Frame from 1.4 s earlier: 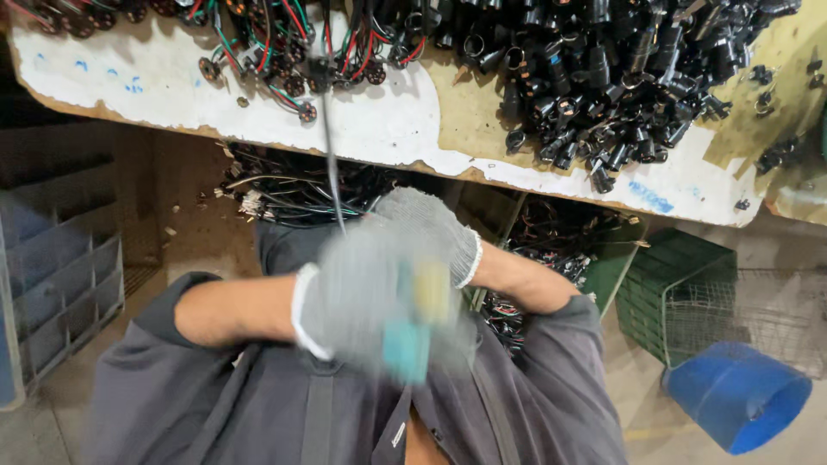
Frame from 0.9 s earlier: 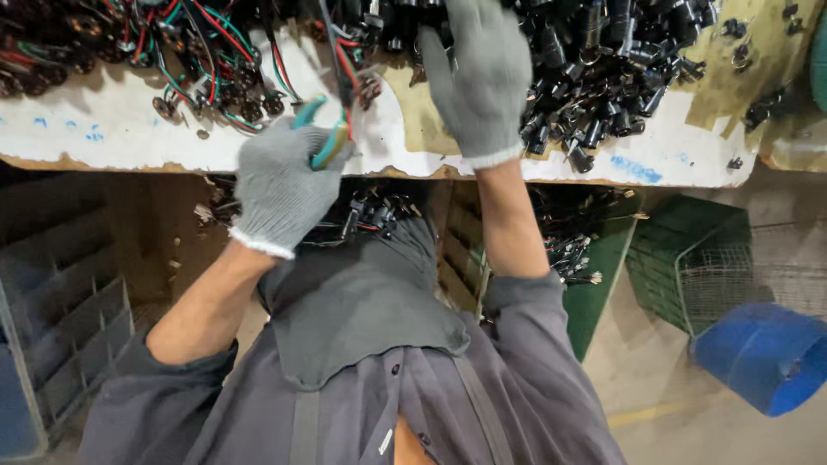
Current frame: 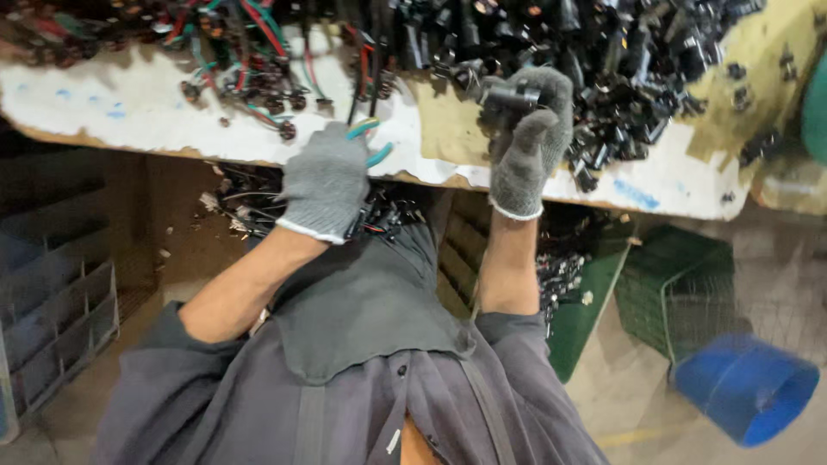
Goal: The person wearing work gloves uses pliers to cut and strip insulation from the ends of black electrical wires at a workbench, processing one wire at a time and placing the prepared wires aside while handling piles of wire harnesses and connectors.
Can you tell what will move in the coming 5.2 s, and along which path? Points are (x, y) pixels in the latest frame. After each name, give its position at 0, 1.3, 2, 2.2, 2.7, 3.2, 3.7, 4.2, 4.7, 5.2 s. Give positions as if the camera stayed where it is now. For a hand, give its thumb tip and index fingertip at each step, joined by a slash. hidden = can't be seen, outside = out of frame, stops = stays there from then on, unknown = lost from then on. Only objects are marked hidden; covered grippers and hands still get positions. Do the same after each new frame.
teal and yellow handled pliers: (370, 142) (355, 175) (376, 376) (339, 171) (347, 129) (329, 113) (229, 166) (358, 187) (373, 201) (344, 202)
black wire harness: (360, 71) (411, 121) (330, 168) hidden hidden hidden hidden hidden hidden hidden
black wire harness: hidden hidden hidden hidden (356, 64) (360, 81) (335, 118) (376, 134) (379, 138) (380, 144)
black cylindrical switch housing: (512, 98) (402, 223) hidden hidden hidden hidden hidden hidden hidden hidden
black cylindrical switch housing: hidden hidden hidden hidden hidden (480, 110) (439, 175) (405, 228) (414, 231) (411, 239)
left hand: (358, 146)/(352, 145) (387, 210)/(393, 184) (399, 377)/(389, 328) (348, 203)/(347, 188) (343, 145)/(348, 129) (354, 128)/(352, 115) (308, 176)/(306, 135) (390, 212)/(401, 182) (394, 223)/(407, 191) (386, 240)/(376, 214)
right hand: (552, 119)/(519, 82) (375, 255)/(378, 183) (360, 265)/(365, 237) (355, 250)/(356, 231) (394, 64)/(417, 14) (524, 111)/(466, 93) (404, 213)/(413, 198) (379, 274)/(385, 188) (380, 254)/(378, 207) (368, 271)/(379, 211)

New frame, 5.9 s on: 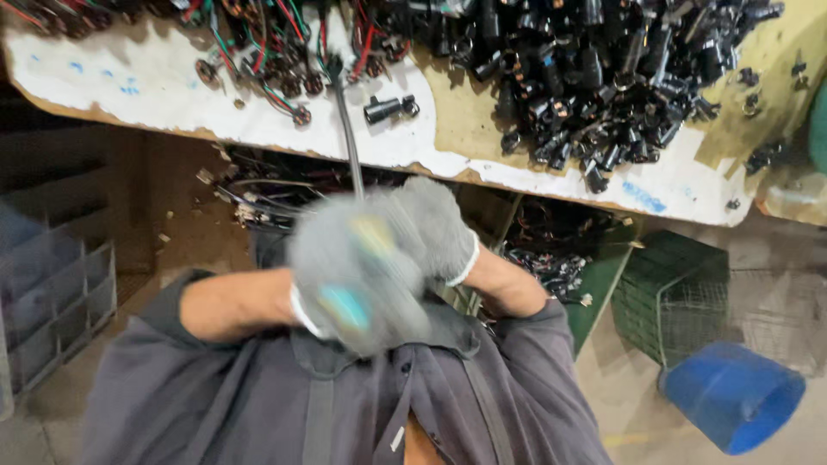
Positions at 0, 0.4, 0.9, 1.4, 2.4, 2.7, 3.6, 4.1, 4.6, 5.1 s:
teal and yellow handled pliers: (358, 271) (352, 41) (339, 122) (344, 124) (356, 161) (248, 192) (342, 164) (380, 157) (377, 358) (272, 47)
black wire harness: hidden hidden (359, 79) (362, 74) (393, 103) (374, 116) (321, 127) (331, 120) (301, 191) hidden
black cylindrical switch housing: (384, 110) (384, 110) (450, 98) (425, 178) (402, 208) (402, 208) (403, 207) (419, 206) hidden hidden
left hand: (427, 329)/(425, 309) (379, 58)/(343, 50) (346, 141)/(342, 131) (347, 141)/(354, 123) (385, 201)/(375, 193) (347, 260)/(347, 240) (380, 204)/(372, 189) (400, 196)/(390, 180) (422, 341)/(420, 314) (262, 47)/(247, 58)
right hand: (385, 246)/(379, 216) (359, 233)/(362, 204) (442, 108)/(441, 72) (385, 199)/(407, 155) (375, 236)/(390, 190) (357, 236)/(373, 212) (393, 220)/(389, 177) (386, 239)/(394, 191) (367, 255)/(361, 230) (426, 190)/(431, 161)

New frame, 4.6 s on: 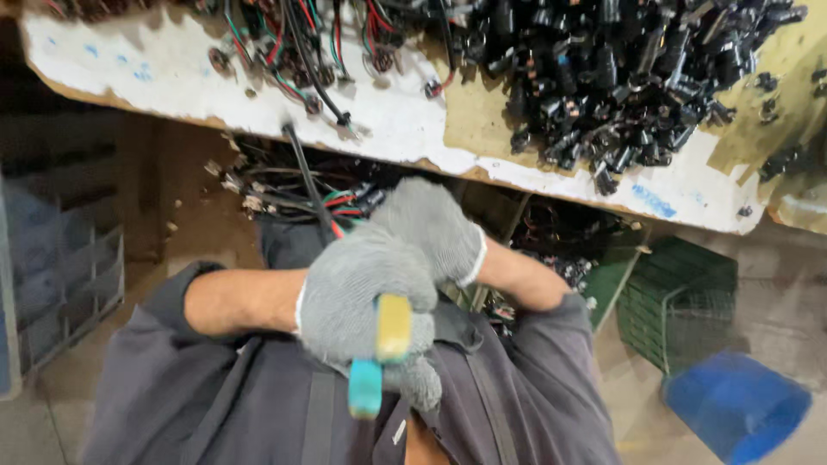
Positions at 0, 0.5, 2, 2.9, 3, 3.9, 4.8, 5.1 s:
teal and yellow handled pliers: (380, 353) (285, 38) (365, 107) (366, 118) (368, 118) (251, 175) (429, 92) (362, 98)
black wire harness: hidden hidden (430, 72) (426, 80) (430, 78) (437, 141) hidden hidden
black cylindrical switch housing: hidden hidden hidden (479, 100) (493, 111) hidden hidden hidden
left hand: (426, 337)/(425, 311) (276, 38)/(261, 49) (370, 119)/(369, 108) (349, 142)/(361, 118) (355, 131)/(365, 111) (346, 231)/(354, 194) (429, 110)/(408, 97) (360, 121)/(366, 106)
right hand: (373, 250)/(368, 225) (434, 187)/(441, 158) (490, 88)/(491, 71) (438, 91)/(481, 57) (451, 101)/(484, 82) (367, 223)/(371, 184) (360, 255)/(372, 234) (348, 190)/(362, 182)

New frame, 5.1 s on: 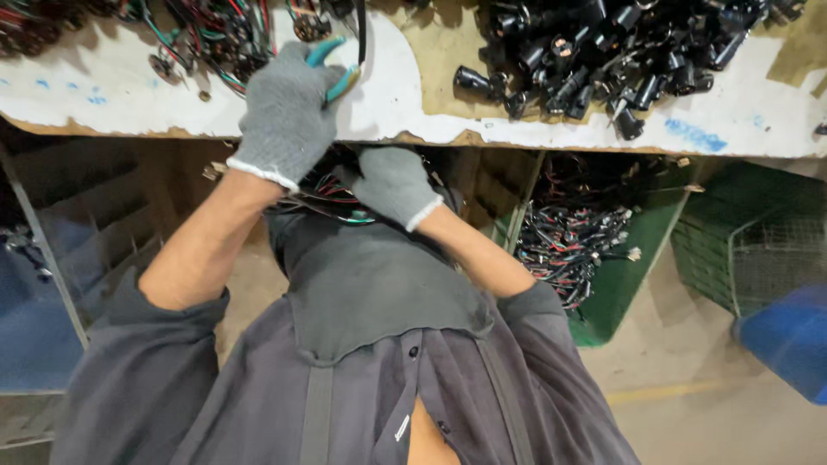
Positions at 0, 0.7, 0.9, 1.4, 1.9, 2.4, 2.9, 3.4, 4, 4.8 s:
teal and yellow handled pliers: (332, 70) (309, 88) (316, 94) (326, 88) (299, 116) (105, 188) outside (311, 75) (363, 118) (361, 142)
black wire harness: (362, 32) (340, 50) (342, 53) (361, 28) (376, 49) (408, 74) hidden hidden hidden hidden
black wire harness: hidden hidden hidden hidden hidden hidden hidden (334, 25) (358, 44) (404, 68)
black cylindrical switch housing: (473, 81) (473, 81) (473, 81) (473, 81) (473, 81) (473, 81) (473, 81) (453, 102) (427, 128) (422, 189)
black cylindrical switch housing: hidden (351, 213) (353, 213) (380, 194) (405, 176) (396, 195) hidden hidden hidden hidden
left hand: (336, 96)/(339, 78) (306, 115)/(319, 91) (314, 116)/(329, 90) (314, 120)/(334, 89) (346, 147)/(354, 107) (283, 209)/(261, 176) (315, 53)/(297, 53) (334, 87)/(319, 92) (353, 118)/(344, 114) (408, 173)/(420, 135)
right hand: (340, 171)/(355, 159) (327, 224)/(346, 196) (328, 218)/(351, 190) (407, 195)/(412, 192) (371, 188)/(388, 149) (367, 210)/(382, 185) (357, 254)/(354, 222) (453, 90)/(465, 64) (403, 130)/(414, 108) (379, 223)/(376, 137)

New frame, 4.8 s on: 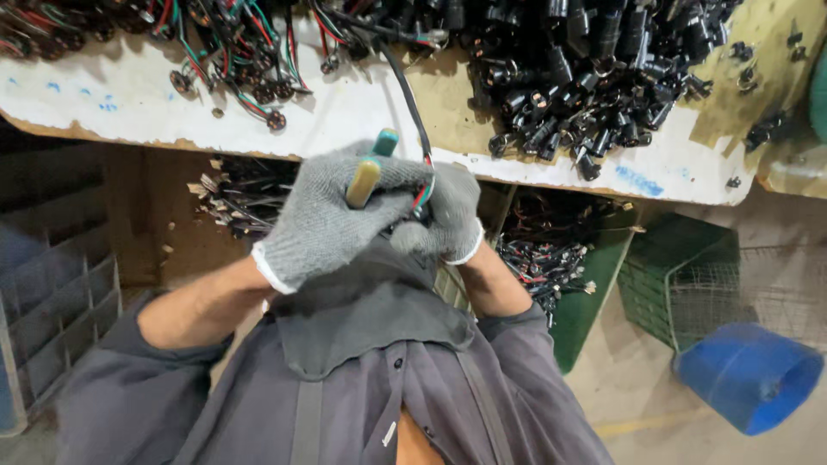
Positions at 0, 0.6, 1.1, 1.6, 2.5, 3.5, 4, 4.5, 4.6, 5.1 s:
teal and yellow handled pliers: (371, 169) (343, 176) (401, 286) (361, 201) (306, 85) (364, 140) (287, 144) (338, 137) (340, 132) (305, 131)
black wire harness: (412, 110) (399, 114) (265, 193) hidden hidden hidden hidden hidden hidden hidden
black wire harness: hidden hidden hidden hidden hidden (332, 81) (308, 64) (346, 59) (345, 57) (380, 105)
black cylindrical switch housing: hidden hidden hidden hidden (514, 131) (421, 169) (439, 180) (415, 176) (416, 180) (404, 192)
left hand: (411, 199)/(424, 166) (358, 216)/(373, 181) (376, 291)/(393, 258) unknown
right hand: (378, 244)/(378, 167) (364, 240)/(371, 189) (347, 267)/(350, 233) (408, 87)/(424, 61) (479, 105)/(506, 97) (397, 160)/(417, 158) (415, 167)/(431, 167) (389, 169)/(409, 165) (391, 173)/(411, 165) (371, 201)/(387, 166)

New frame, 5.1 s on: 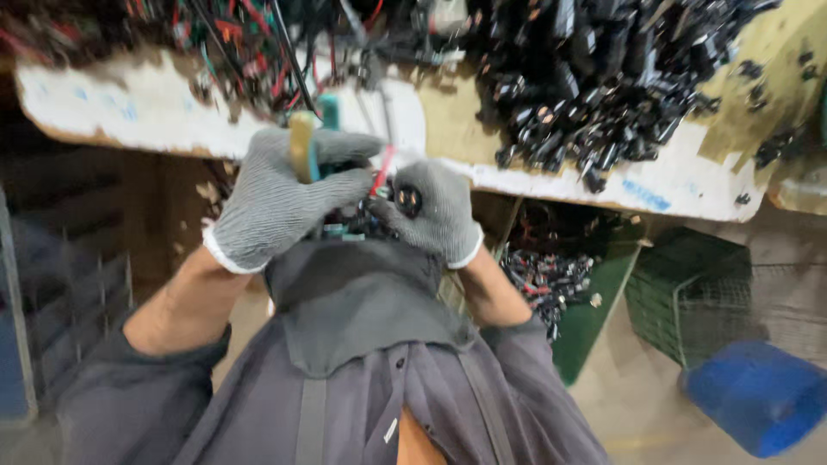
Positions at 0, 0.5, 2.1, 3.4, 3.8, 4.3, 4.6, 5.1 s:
teal and yellow handled pliers: (313, 139) (368, 184) hidden (340, 151) (339, 149) (320, 138) (363, 173) (314, 241)
black wire harness: hidden hidden hidden (414, 143) (406, 156) (419, 148) (468, 161) (427, 160)
black cylindrical switch housing: (408, 200) (404, 216) hidden hidden hidden hidden hidden hidden
black cylindrical switch housing: hidden hidden hidden (529, 126) (505, 119) (437, 206) (413, 220) hidden
left hand: (363, 181)/(369, 154) (384, 208)/(406, 181) unknown
right hand: (376, 209)/(393, 175) (368, 243)/(379, 182) (382, 236)/(379, 219) (544, 141)/(544, 106) (537, 122)/(490, 103) (401, 209)/(423, 190) (380, 249)/(402, 193) (370, 242)/(386, 229)

